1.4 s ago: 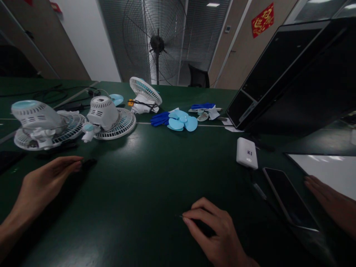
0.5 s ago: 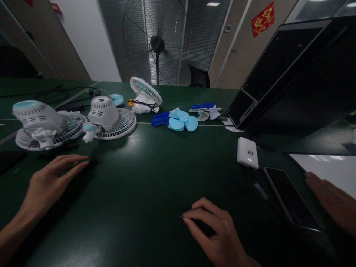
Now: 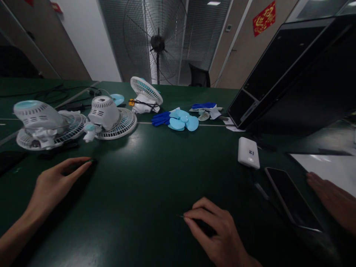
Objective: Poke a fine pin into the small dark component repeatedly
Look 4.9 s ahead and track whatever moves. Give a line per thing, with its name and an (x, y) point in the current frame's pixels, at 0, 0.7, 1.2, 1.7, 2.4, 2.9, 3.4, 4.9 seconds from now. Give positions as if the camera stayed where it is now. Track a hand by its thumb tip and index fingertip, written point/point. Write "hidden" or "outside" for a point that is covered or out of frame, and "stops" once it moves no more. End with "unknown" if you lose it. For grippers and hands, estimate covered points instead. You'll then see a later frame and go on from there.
fine metal pin: (182, 216) (182, 216) (182, 217) (179, 221) (175, 222) (184, 217) stops
small black component casing: (92, 163) (92, 163) (95, 164) (166, 215) (168, 218) (152, 232) (131, 221) (134, 215)
tiny green circuit board: (91, 160) hidden hidden (169, 215) (171, 219) (152, 220) (132, 221) (124, 212)
left hand: (90, 164)/(87, 160) (89, 165)/(86, 161) (93, 171)/(94, 163) (171, 221)/(175, 218) (169, 226)/(175, 221) (145, 242)/(155, 236) (123, 238)/(135, 215) (118, 220)/(120, 215)
right hand: (190, 218)/(183, 219) (190, 219)/(183, 220) (190, 219)/(184, 221) (188, 224)/(181, 225) (184, 224)/(177, 224) (191, 225)/(186, 216) (194, 227)/(188, 219) (195, 228)/(188, 221)

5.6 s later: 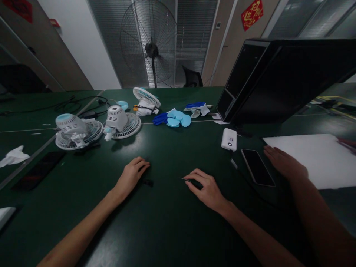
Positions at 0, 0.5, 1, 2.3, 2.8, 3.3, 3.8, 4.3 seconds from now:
fine metal pin: (183, 179) (182, 178) (183, 178) (183, 177) (183, 179) (179, 185) (178, 189) (177, 189)
small black component casing: (148, 182) (148, 182) (148, 182) (148, 182) (149, 183) (160, 188) (169, 191) (168, 190)
tiny green circuit board: (150, 165) (141, 173) (144, 175) (147, 182) (148, 182) (159, 186) (171, 190) (170, 190)
left hand: (150, 166)/(151, 166) (139, 175)/(141, 172) (141, 175)/(145, 172) (147, 184)/(149, 182) (146, 185)/(150, 182) (157, 193)/(163, 191) (169, 195)/(171, 190) (168, 195)/(172, 188)
right hand: (188, 182)/(184, 179) (188, 182)/(184, 179) (188, 182)/(183, 179) (188, 182)/(183, 179) (188, 182)/(183, 179) (184, 190)/(179, 185) (185, 191)/(179, 191) (184, 191)/(179, 191)

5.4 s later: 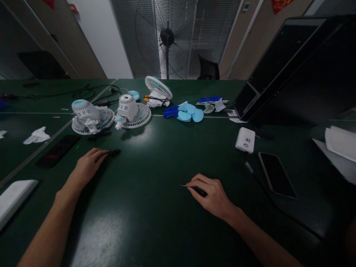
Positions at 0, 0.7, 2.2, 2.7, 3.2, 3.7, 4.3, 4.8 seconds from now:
small black component casing: (115, 152) (116, 152) (116, 152) (117, 152) (117, 152) (139, 162) (173, 187) (173, 187)
tiny green circuit board: (110, 153) (103, 151) (114, 150) hidden hidden hidden (174, 187) (174, 187)
left hand: (107, 157)/(110, 153) (103, 150)/(102, 148) (116, 153)/(113, 150) (115, 154)/(113, 151) (115, 154)/(114, 152) (138, 167)/(140, 164) (175, 191)/(178, 186) (175, 191)/(178, 188)

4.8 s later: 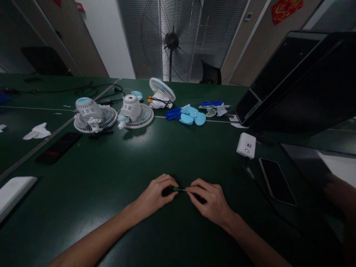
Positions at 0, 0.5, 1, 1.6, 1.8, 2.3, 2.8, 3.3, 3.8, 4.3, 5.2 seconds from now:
small black component casing: (175, 189) (175, 189) (173, 190) (152, 165) (118, 148) (111, 147) (111, 147) (111, 147) (111, 147) (112, 147) (175, 190)
tiny green circuit board: (176, 189) (176, 189) (174, 190) (136, 167) (126, 160) (103, 147) (102, 145) (106, 146) (110, 144) (112, 145) (176, 190)
left hand: (177, 194)/(180, 191) (177, 194)/(181, 191) (177, 195)/(180, 191) (150, 168)/(154, 164) (120, 150)/(120, 147) (102, 151)/(103, 145) (101, 145)/(100, 142) (106, 147)/(103, 142) (110, 146)/(107, 143) (114, 147)/(111, 145) (178, 195)/(179, 191)

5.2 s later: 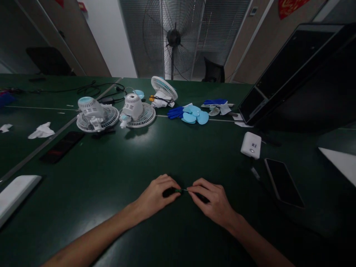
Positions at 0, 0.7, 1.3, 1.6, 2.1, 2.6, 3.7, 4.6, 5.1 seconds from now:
fine metal pin: (186, 190) (182, 190) (185, 190) (184, 190) (182, 190) (187, 186) (198, 179) (204, 175) (202, 176)
small black component casing: (178, 191) (178, 191) (176, 191) (176, 190) (176, 190) (178, 192) (125, 147) stops
tiny green circuit board: (179, 191) (179, 190) (177, 190) (177, 190) (177, 190) hidden (120, 149) stops
left hand: (180, 196)/(182, 192) (178, 195)/(181, 191) (179, 195)/(182, 191) (178, 195)/(181, 190) (178, 195)/(181, 191) (177, 196)/(182, 191) (119, 152)/(118, 151) (117, 152)/(116, 149) (118, 154)/(118, 153)
right hand: (193, 192)/(187, 190) (189, 193)/(182, 192) (193, 193)/(187, 190) (192, 193)/(186, 191) (189, 195)/(183, 192) (196, 190)/(189, 187) (206, 184)/(199, 180) (210, 180)/(205, 176) (207, 180)/(203, 177)

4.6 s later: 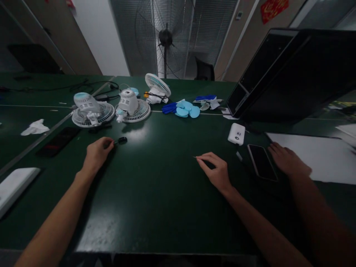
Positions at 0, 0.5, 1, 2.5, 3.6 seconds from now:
fine metal pin: (195, 157) (194, 159) (192, 162) (191, 162) (188, 160)
tiny green circuit board: (115, 142) (118, 143) (112, 143) (125, 136) hidden
left hand: (115, 143)/(114, 142) (116, 144)/(116, 145) (113, 146)/(110, 144) (126, 138)/(123, 137) (125, 140)/(124, 140)
right hand: (201, 161)/(196, 158) (198, 161)/(195, 159) (198, 165)/(193, 162) (196, 165)/(191, 162) (194, 163)/(189, 162)

